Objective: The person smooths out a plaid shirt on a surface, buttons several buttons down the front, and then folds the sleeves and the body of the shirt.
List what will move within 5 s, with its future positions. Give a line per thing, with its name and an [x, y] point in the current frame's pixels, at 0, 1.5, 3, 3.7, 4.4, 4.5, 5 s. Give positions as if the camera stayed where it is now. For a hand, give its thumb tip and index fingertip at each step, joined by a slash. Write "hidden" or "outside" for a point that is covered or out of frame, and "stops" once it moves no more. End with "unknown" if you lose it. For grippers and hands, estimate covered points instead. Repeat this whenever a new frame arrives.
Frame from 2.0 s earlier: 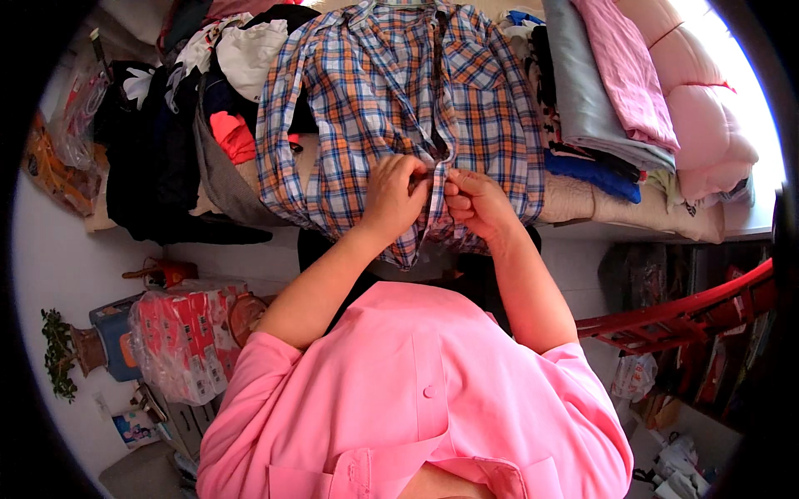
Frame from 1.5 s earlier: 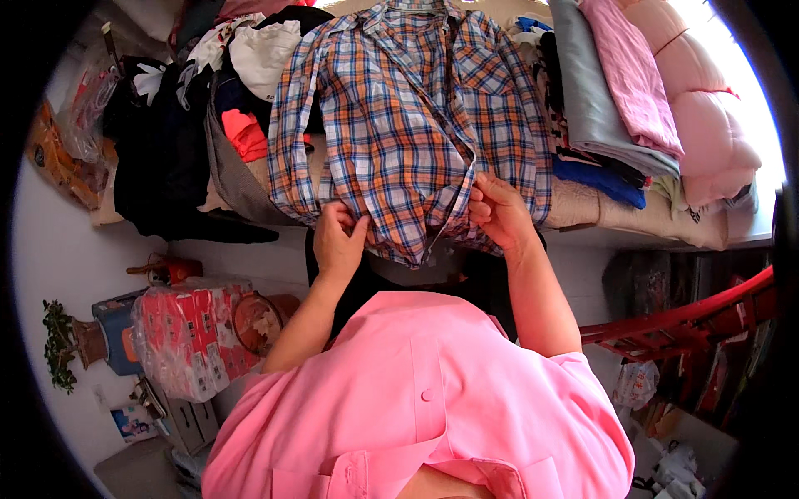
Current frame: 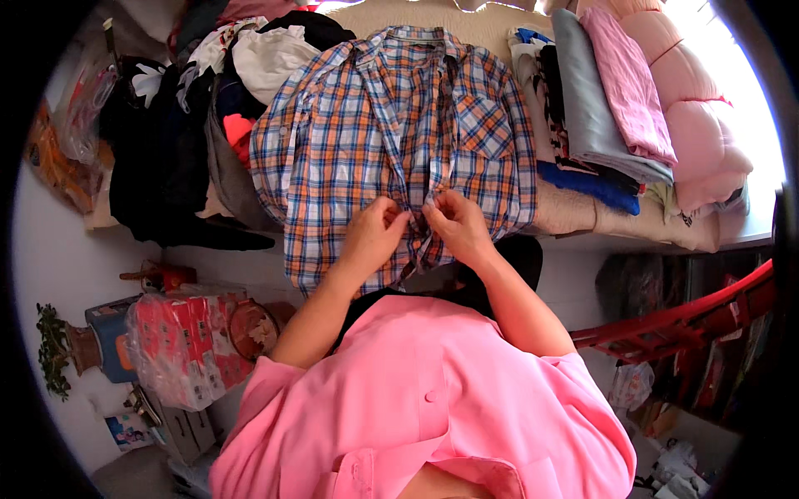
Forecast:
left hand: [406, 210]/[397, 204] [420, 201]/[416, 200] [422, 198]/[422, 198] [415, 194]/[408, 194] [418, 198]/[414, 192] [419, 198]/[418, 187] [406, 184]/[405, 175]
right hand: [427, 206]/[433, 208] [431, 211]/[433, 205] [430, 203]/[431, 206] [425, 208]/[433, 203] [430, 210]/[437, 203] [428, 207]/[434, 204] [430, 190]/[431, 204]

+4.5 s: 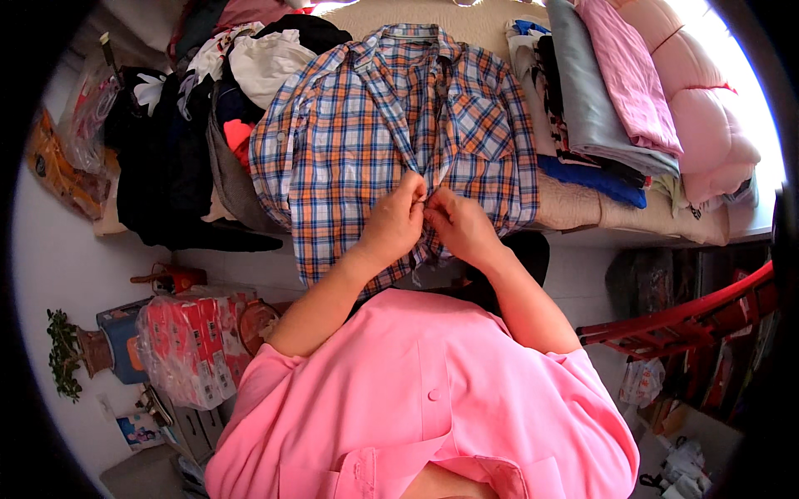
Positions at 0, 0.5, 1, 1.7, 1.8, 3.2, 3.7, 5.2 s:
left hand: [419, 199]/[418, 188] [406, 185]/[405, 176] [417, 161]/[415, 143] [431, 152]/[425, 151] [431, 152]/[426, 150] [428, 148]/[425, 148] [429, 147]/[426, 149] [418, 144]/[408, 144]
right hand: [429, 208]/[435, 205] [429, 191]/[431, 204] [439, 177]/[455, 142] [448, 144]/[454, 155] [447, 144]/[453, 155] [443, 151]/[454, 152] [446, 142]/[440, 147] [425, 152]/[432, 148]

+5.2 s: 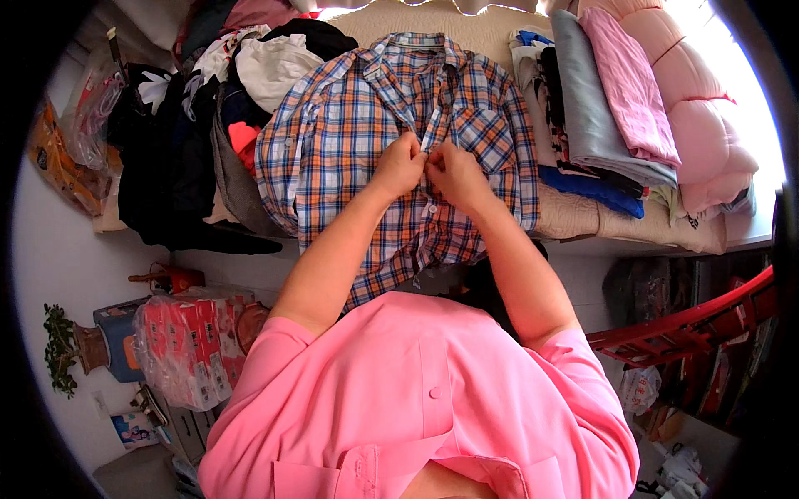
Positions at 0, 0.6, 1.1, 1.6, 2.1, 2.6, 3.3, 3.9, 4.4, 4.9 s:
left hand: [423, 153]/[413, 153] [423, 147]/[417, 144] [423, 138]/[429, 126] [429, 122]/[425, 119] stops
right hand: [429, 161]/[436, 157] [434, 149]/[435, 158] [434, 123]/[455, 128] [454, 124]/[460, 132] [445, 112]/[447, 119] [429, 114]/[429, 121] [433, 113]/[432, 120] [427, 116]/[428, 123] [424, 121]/[434, 119] [431, 109]/[432, 120]

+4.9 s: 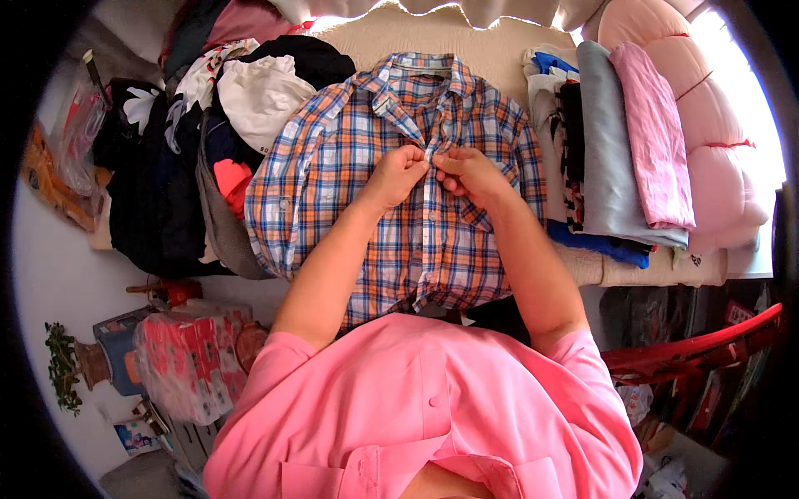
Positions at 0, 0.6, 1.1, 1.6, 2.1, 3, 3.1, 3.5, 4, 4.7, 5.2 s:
blue and orange plaid shirt: [409, 195] [411, 195] [410, 197] [409, 195] [416, 191] [408, 187] [408, 185] [408, 178] stops
left hand: [428, 160]/[430, 161] [422, 159]/[419, 153] [419, 157]/[418, 155] [411, 152]/[408, 130] [429, 119]/[422, 114] [435, 125]/[427, 123] [430, 119]/[426, 117] [426, 112]/[426, 116] stops
right hand: [435, 150]/[436, 162] [433, 158]/[439, 164] [432, 155]/[431, 163] [445, 135]/[452, 132] [436, 147]/[448, 144] [448, 124]/[450, 133] [445, 113]/[444, 124] [440, 116]/[442, 127] [437, 118]/[443, 120] [440, 110]/[439, 122] [431, 118]/[433, 126]

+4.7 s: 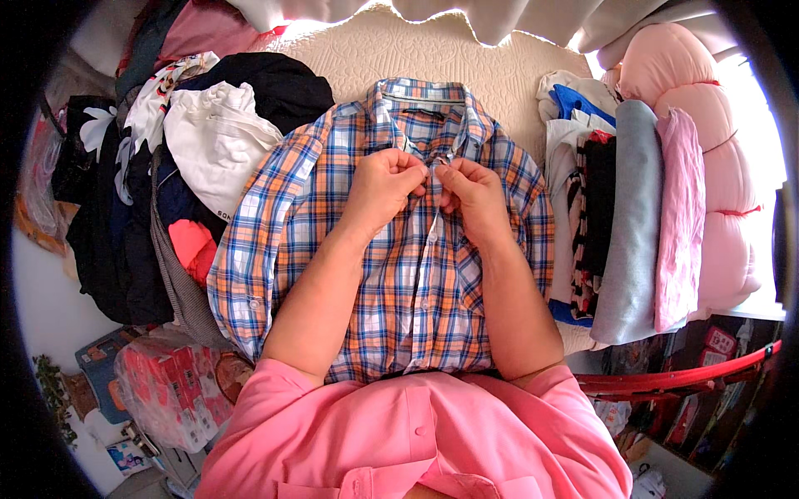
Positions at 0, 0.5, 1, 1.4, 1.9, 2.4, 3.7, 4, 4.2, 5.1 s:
blue and orange plaid shirt: [402, 242] [400, 243] [400, 244] [403, 243] [401, 237] [392, 315] [331, 493] outside outside outside
left hand: [426, 164]/[423, 166] [424, 163]/[425, 166] [417, 165]/[408, 167] [425, 162]/[418, 156] [317, 114]/[303, 108] [215, 195]/[188, 159] unknown
right hand: [442, 162]/[440, 178] [430, 171]/[430, 179] [424, 175]/[427, 174] [441, 160]/[434, 171] [501, 142]/[513, 130] [522, 261]/[538, 220] [419, 381]/[426, 369] [636, 383]/[646, 367] unknown

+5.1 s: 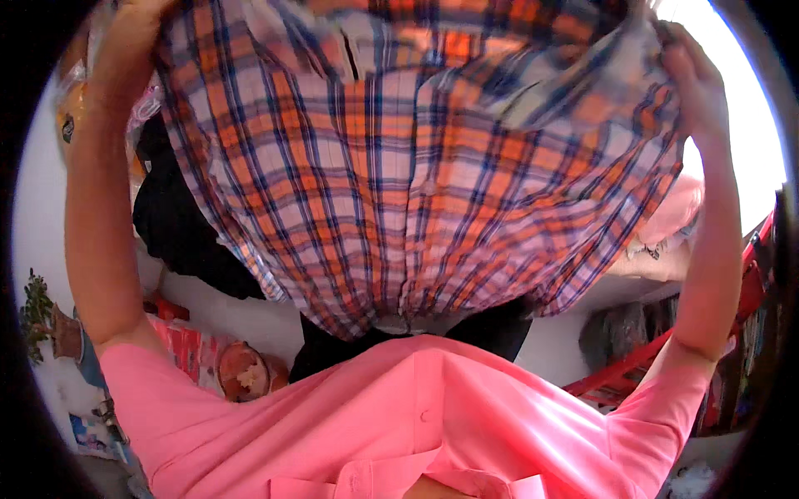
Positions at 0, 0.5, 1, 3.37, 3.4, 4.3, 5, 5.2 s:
blue and orange plaid shirt: [412, 168] [416, 136] [459, 129] [423, 122] [431, 121] [468, 81] [471, 90] [463, 86]
left hand: outside [181, 1]/outside outside outside outside outside outside outside
right hand: [665, 49]/[653, 25] [631, 54]/outside [616, 103]/[617, 52] [592, 10]/[582, 10] [593, 9]/[582, 10] [602, 12]/outside outside outside

